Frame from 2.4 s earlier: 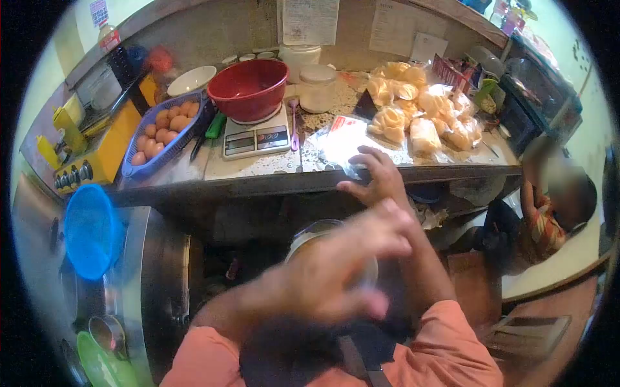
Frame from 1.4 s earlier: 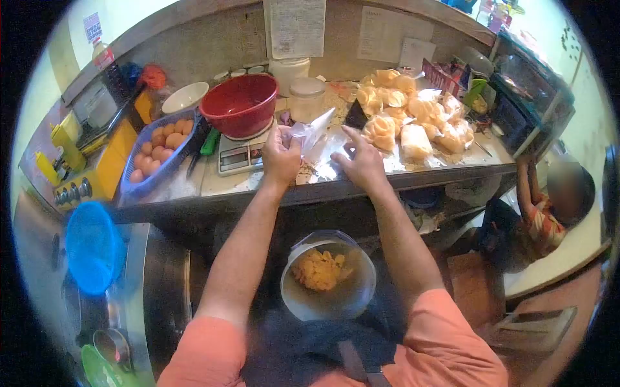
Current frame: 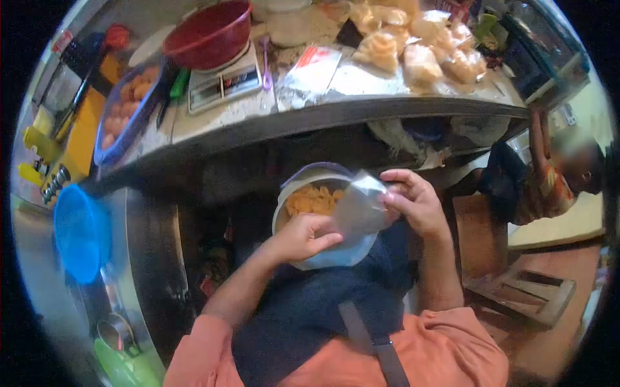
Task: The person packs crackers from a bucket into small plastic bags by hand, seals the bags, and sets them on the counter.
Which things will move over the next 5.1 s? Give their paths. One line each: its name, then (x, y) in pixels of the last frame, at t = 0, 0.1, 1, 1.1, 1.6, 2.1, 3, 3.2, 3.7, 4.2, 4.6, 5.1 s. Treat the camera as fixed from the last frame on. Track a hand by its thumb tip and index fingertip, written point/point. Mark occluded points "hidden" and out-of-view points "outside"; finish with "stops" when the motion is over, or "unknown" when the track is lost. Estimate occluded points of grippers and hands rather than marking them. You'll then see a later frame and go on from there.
small clear plastic bag: (359, 206) (353, 229) (310, 233) (312, 236) (318, 253) (311, 250) (323, 227) (322, 233) (313, 257) (303, 242) (304, 225) (320, 216)
left hand: (337, 242)/(338, 236) (330, 246)/(329, 236) (292, 231)/(299, 235) (293, 233)/(303, 237) (311, 260)/(304, 258) (302, 258)/(303, 243) (319, 230)/(314, 213) (318, 238)/(316, 222) (309, 260)/(304, 256) (294, 246)/(291, 249) (305, 234)/(303, 233) (320, 226)/(323, 217)
right hand: (389, 196)/(386, 184) (380, 222)/(380, 218) (325, 227)/(329, 220) (322, 215)/(323, 201) (311, 228)/(310, 218) (328, 208)/(326, 204) (326, 229)/(324, 224) (330, 241)/(324, 230) (320, 208)/(321, 196) (313, 223)/(312, 216) (343, 202)/(338, 198) (345, 199)/(339, 195)

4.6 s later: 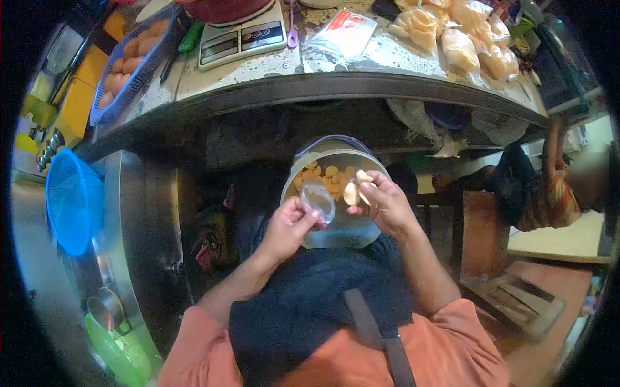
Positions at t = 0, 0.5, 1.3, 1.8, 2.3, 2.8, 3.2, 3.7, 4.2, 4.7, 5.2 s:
small clear plastic bag: (317, 201) (335, 193) (334, 193) (326, 224) (313, 233) (316, 212) (327, 197) (332, 200) (333, 201) (333, 201) (307, 224)
handful of round crackers: (357, 189) (365, 188) (355, 170) hidden hidden hidden hidden hidden hidden hidden hidden
handful of round crackers: hidden hidden hidden hidden hidden (340, 184) (350, 193) (358, 190) (352, 197) (350, 205) hidden
left hand: (317, 212)/(314, 211) (334, 204)/(337, 195) (334, 202)/(338, 197) (322, 230)/(322, 230) (310, 238)/(310, 246) (312, 219)/(312, 222) (328, 206)/(333, 199) (329, 209)/(331, 207) (331, 209)/(333, 208) (329, 208)/(332, 207) (309, 235)/(305, 230)
right hand: (363, 181)/(357, 177) (367, 179)/(359, 173) (359, 175)/(351, 166) (348, 193)/(343, 177) (305, 190)/(308, 180) (350, 172)/(338, 167) (350, 191)/(343, 173) (346, 202)/(342, 178) (346, 204)/(338, 176) (347, 195)/(338, 172) (334, 188)/(333, 179)

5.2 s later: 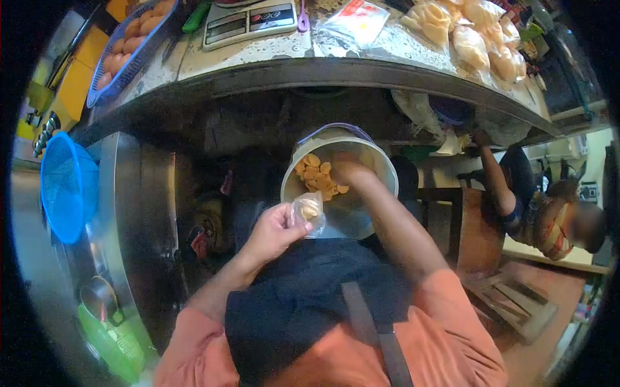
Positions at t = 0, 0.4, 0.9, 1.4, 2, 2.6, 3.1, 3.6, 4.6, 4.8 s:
small clear plastic bag: (308, 213) (312, 222) (321, 199) (336, 189) (336, 189) (337, 190) (317, 207) (312, 214) (336, 183) (337, 182)
handful of round crackers: hidden hidden (353, 175) (358, 163) (345, 185) (341, 188) hidden hidden hidden hidden
left hand: (310, 224)/(306, 219) (302, 223)/(295, 223) (315, 202)/(313, 203) (329, 190)/(328, 189) (331, 192)/(329, 191) (328, 194)/(325, 191) (311, 208)/(311, 198) (300, 211)/(296, 205) (327, 184)/(322, 171) (326, 183)/(321, 170)
right hand: (336, 178)/(334, 169) (317, 195)/(322, 192) (353, 174)/(351, 171) (365, 182)/(364, 172) (350, 187)/(350, 176) (356, 188)/(342, 161) (346, 177)/(340, 164) (315, 193)/(319, 190) (361, 168)/(357, 154) (355, 165)/(354, 150)

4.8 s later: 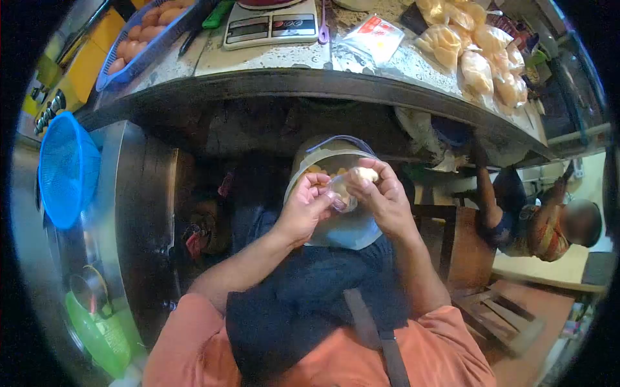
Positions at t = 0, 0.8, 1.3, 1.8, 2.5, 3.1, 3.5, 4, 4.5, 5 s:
small clear plastic bag: (341, 193) (332, 195) (364, 176) (362, 165) (350, 195) (359, 176) (328, 158) (330, 180) (352, 190) (340, 163)
white bucket with purple handle: (338, 193) (338, 193) (338, 193) (338, 193) (338, 193) (338, 193) (338, 193) (338, 193) (338, 193) (331, 155)
left hand: (331, 193)/(326, 180) (324, 191)/(321, 173) (357, 166)/(373, 138) (376, 156)/(386, 145) (357, 193)/(356, 189) (341, 192)/(349, 143) (368, 188)/(364, 173) (352, 205)/(353, 206) (342, 215)/(332, 218) (323, 160)/(316, 153)
right hand: (361, 178)/(361, 162) (356, 216)/(354, 180) (372, 126)/(375, 119) (396, 108)/(389, 111) (413, 157)/(430, 134) (397, 176)/(398, 166) (354, 184)/(359, 175) (342, 213)/(336, 207) (383, 218)/(401, 192) (379, 188)/(386, 159)

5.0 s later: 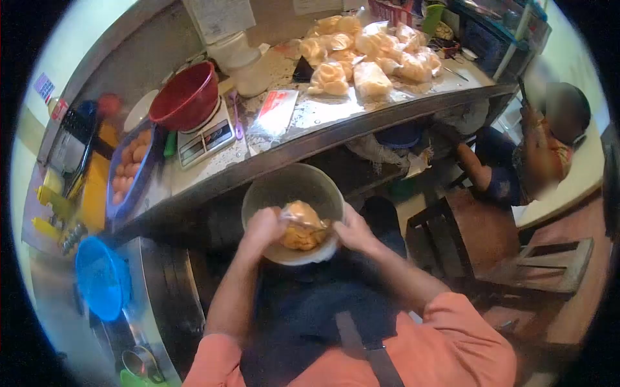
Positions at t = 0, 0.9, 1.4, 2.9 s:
white bucket with purple handle: (294, 214) (351, 169) (342, 179) (371, 142)
left hand: (285, 221)/(280, 217) (328, 185)/(322, 162) (337, 177)/(336, 164) (198, 13)/(196, 17)
right hand: (337, 222)/(335, 197) (377, 176)/(379, 163) (366, 138)/(375, 138) (354, 98)/(381, 65)

